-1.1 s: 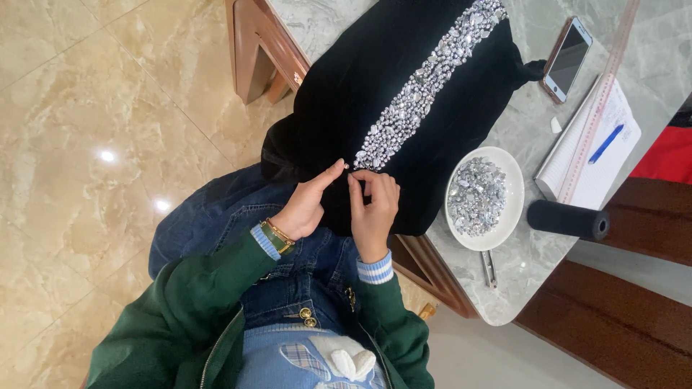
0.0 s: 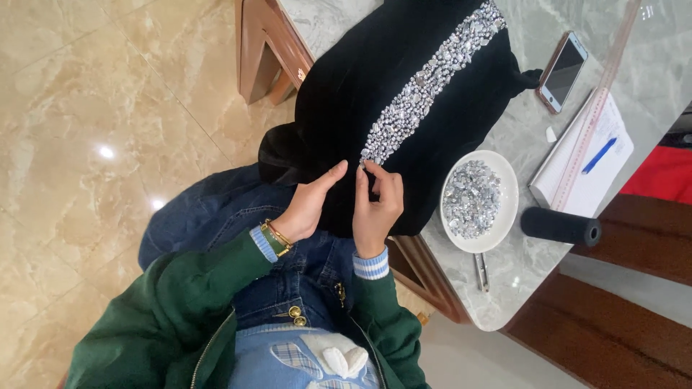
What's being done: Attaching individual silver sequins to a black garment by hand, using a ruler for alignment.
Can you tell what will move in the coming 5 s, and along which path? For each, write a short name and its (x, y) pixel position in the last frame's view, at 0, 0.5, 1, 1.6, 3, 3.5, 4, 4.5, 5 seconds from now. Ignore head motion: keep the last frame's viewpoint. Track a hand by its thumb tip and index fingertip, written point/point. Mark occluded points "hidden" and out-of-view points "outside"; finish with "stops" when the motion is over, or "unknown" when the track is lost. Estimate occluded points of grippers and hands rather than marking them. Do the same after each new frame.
small silver sequin: (361, 165) (356, 165) (353, 163) (350, 160) stops
left hand: (345, 175)/(339, 160) (343, 170)/(343, 161) (339, 165)/(340, 165) (350, 175)/(344, 164) (344, 175)/(336, 159) (344, 162)/(336, 151) (341, 154)/(340, 152) stops
right hand: (362, 170)/(367, 161) (364, 172)/(364, 170) (358, 174)/(359, 169) (356, 177)/(357, 171) (370, 151)/(368, 152) (361, 145)/(360, 147) (360, 142)/(360, 144) (359, 141)/(359, 142) (359, 143)/(359, 148)

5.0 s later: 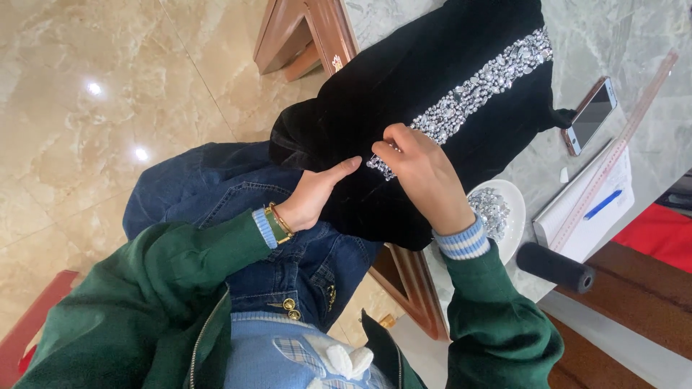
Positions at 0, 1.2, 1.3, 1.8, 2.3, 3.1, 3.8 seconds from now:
left hand: (363, 156)/(359, 155) (360, 169)/(357, 159) (359, 168)/(356, 158) (359, 167)/(361, 159) (351, 165)/(357, 158) stops
right hand: (383, 151)/(381, 155) (383, 151)/(377, 157) (385, 153)/(373, 153) (362, 183)/(363, 178) (359, 270)/(359, 265) (380, 302)/(380, 300) (385, 282)/(381, 283)

